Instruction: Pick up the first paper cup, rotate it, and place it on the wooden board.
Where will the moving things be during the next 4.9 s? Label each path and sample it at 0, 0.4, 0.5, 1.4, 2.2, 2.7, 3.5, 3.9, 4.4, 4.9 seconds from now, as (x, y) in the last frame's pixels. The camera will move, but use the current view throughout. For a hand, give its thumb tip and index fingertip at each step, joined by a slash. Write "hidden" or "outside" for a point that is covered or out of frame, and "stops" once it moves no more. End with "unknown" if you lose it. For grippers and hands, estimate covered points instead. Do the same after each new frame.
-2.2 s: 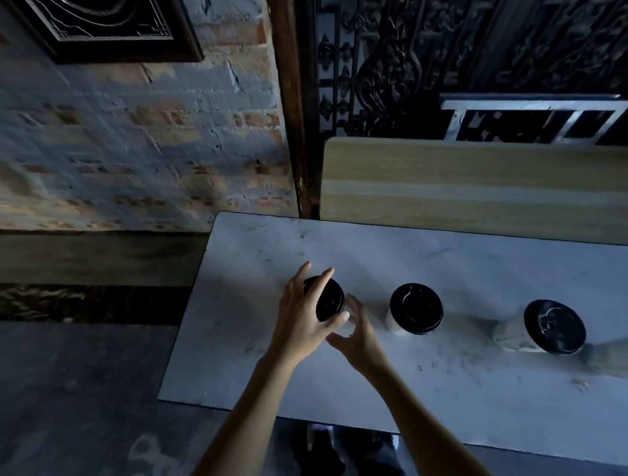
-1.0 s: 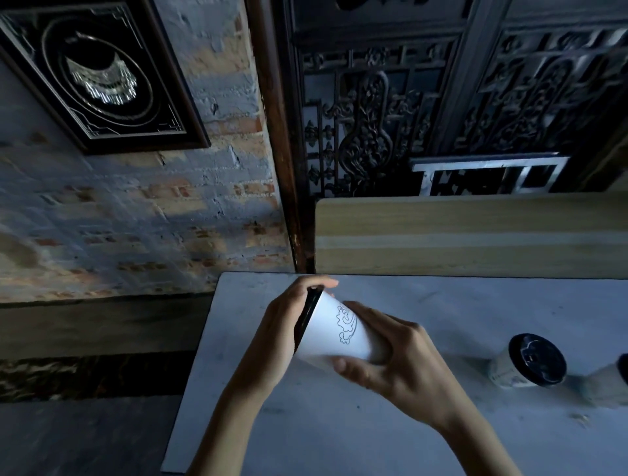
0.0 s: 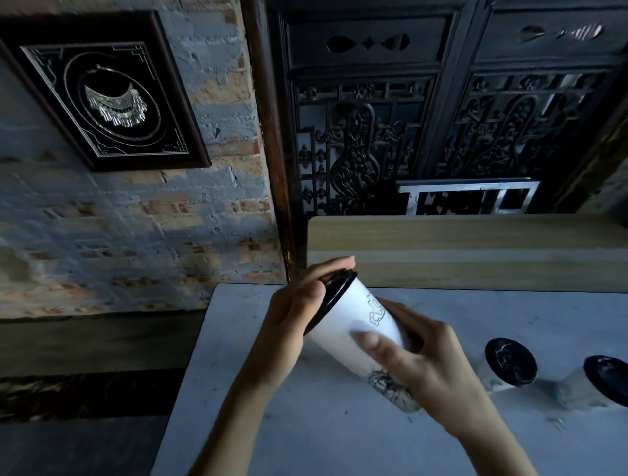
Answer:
white printed paper cup with black lid: (361, 337) (356, 344) (355, 348) (362, 368) (369, 357) (364, 340) (332, 322) (340, 285) (353, 244) (344, 234)
left hand: (326, 275)/(351, 259) (326, 262)/(350, 266) (319, 261)/(352, 269) (321, 271)/(356, 280) (323, 262)/(350, 272) (333, 275)/(346, 279) (332, 310)/(319, 283) (344, 277)/(327, 250) (364, 244)/(338, 223) (353, 240)/(333, 220)
right hand: (362, 338)/(352, 314) (362, 349)/(359, 304) (347, 365)/(361, 296) (369, 370)/(347, 335) (388, 345)/(333, 342) (377, 330)/(356, 310) (342, 324)/(343, 297) (351, 293)/(351, 267) (362, 252)/(360, 233) (369, 252)/(366, 239)

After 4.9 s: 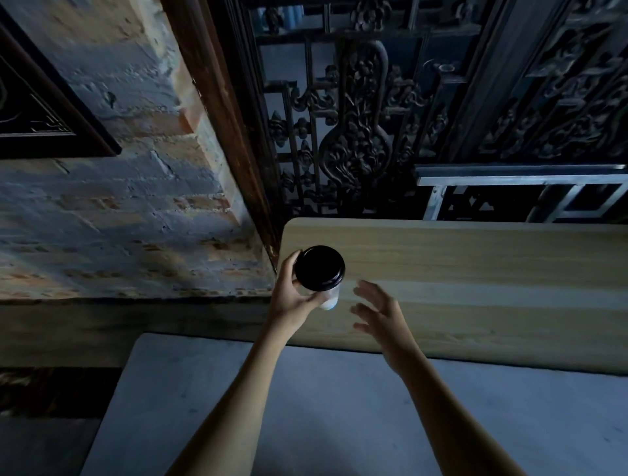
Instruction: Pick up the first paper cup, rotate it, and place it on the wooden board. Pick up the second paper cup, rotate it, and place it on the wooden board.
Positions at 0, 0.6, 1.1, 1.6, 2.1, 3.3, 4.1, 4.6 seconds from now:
left hand: (332, 293)/(304, 253) (332, 287)/(311, 251) (332, 289)/(306, 252) (323, 350)/(310, 320) outside outside unknown
right hand: (357, 310)/(356, 283) (365, 337)/(367, 317) (369, 349)/(371, 328) (379, 374)/(383, 351) outside unknown

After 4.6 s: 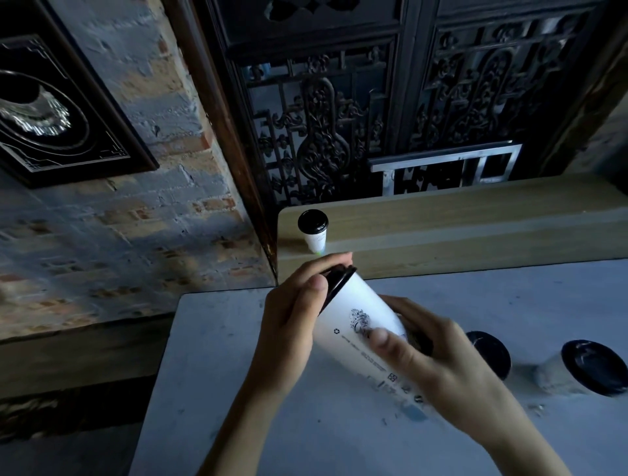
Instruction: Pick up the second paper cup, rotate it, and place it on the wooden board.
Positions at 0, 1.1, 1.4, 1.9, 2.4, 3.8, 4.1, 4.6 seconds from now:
white printed paper cup with black lid: (367, 338) (359, 355) (354, 341) (353, 335) (364, 333) (363, 240) (364, 233) (362, 224)
left hand: (317, 273)/(347, 254) (310, 259)/(348, 269) (325, 259)/(345, 278) (317, 246)/(328, 275) (327, 256)/(338, 275) (370, 239)/(350, 214) (371, 237)/(353, 217) (373, 215)/(350, 211)
right hand: (374, 335)/(357, 306) (376, 325)/(319, 339) (333, 341)/(347, 295) (358, 309)/(344, 306) (373, 305)/(330, 319) (377, 220)/(369, 224) (378, 217)/(371, 219) (375, 219)/(368, 216)

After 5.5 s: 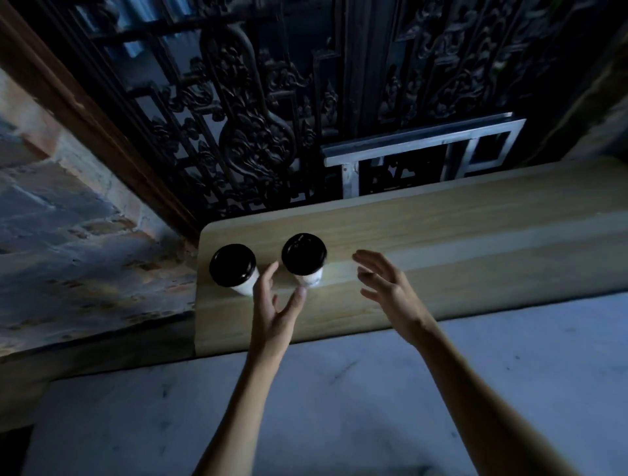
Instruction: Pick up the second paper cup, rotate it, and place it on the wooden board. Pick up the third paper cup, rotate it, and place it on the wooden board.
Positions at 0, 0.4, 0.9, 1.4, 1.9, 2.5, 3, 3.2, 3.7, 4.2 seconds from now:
left hand: (309, 288)/(283, 264) (417, 472)/(398, 415) outside outside unknown
right hand: (360, 275)/(353, 254) (520, 443)/(502, 413) outside outside unknown

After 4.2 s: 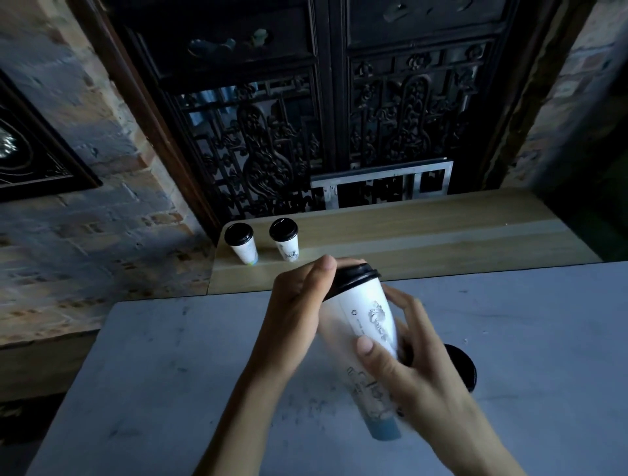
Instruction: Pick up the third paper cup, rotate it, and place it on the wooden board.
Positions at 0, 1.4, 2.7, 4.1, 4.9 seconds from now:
white printed paper cup with black lid: (365, 345) (374, 342) (333, 277) (336, 230) (334, 234)
left hand: (329, 254)/(361, 263) (336, 257)/(360, 267) (330, 270)/(316, 256) (333, 238)/(327, 228) (344, 266)/(341, 261)
right hand: (360, 347)/(363, 289) (376, 331)/(371, 291) (342, 266)/(338, 251) (336, 231)/(342, 225) (379, 245)/(376, 239)

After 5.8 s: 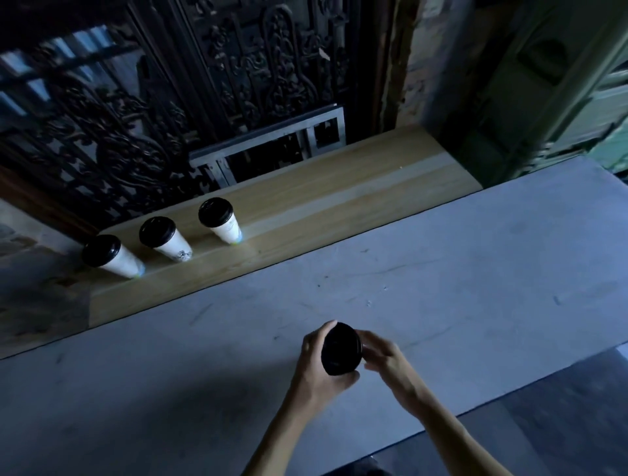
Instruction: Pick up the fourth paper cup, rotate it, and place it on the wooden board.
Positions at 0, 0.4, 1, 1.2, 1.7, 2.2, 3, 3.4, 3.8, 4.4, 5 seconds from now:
white printed paper cup with black lid: (341, 349) (336, 329) (336, 323) (342, 331) (352, 334) (330, 319) (343, 351) (346, 346) (335, 350) (341, 353) (335, 346)
left hand: (357, 376)/(337, 325) (327, 327)/(314, 286) (282, 287)/(316, 262) (283, 285)/(326, 261) (287, 285)/(331, 257) (283, 277)/(315, 238) (280, 278)/(316, 235) (289, 259)/(323, 237) (263, 264)/(320, 232) (296, 258)/(329, 241) (272, 253)/(313, 234)
right hand: (363, 358)/(344, 335) (338, 357)/(335, 299) (334, 357)/(327, 299) (340, 357)/(328, 299) (343, 356)/(325, 292) (312, 375)/(322, 255) (338, 340)/(306, 311) (339, 310)/(314, 342) (336, 329)/(310, 309) (332, 348)/(317, 283) (341, 322)/(317, 291)

